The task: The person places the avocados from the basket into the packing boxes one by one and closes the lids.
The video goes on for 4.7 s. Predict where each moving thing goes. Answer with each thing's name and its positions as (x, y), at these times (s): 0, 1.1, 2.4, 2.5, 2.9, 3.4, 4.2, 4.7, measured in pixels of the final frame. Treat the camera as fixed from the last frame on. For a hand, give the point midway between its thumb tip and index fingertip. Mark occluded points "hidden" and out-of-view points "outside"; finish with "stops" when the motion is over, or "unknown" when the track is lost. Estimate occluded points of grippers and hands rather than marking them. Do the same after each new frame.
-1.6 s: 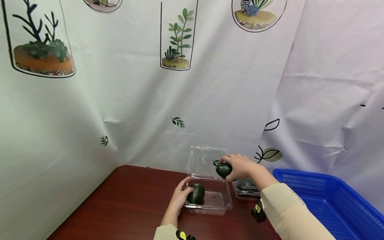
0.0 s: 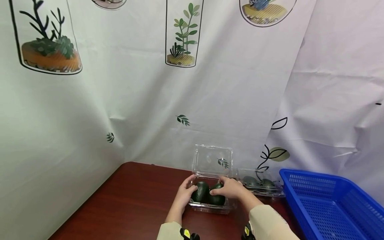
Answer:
clear plastic clamshell box: (212, 184) (212, 184) (212, 183) (212, 183) (212, 183) (211, 186) (210, 191) (210, 193)
left hand: (193, 183) (193, 184) (191, 181) (192, 181) (192, 180) (189, 177) (186, 182) (187, 202)
right hand: (212, 191) (218, 185) (229, 181) (229, 181) (229, 182) (231, 181) (230, 186) (229, 209)

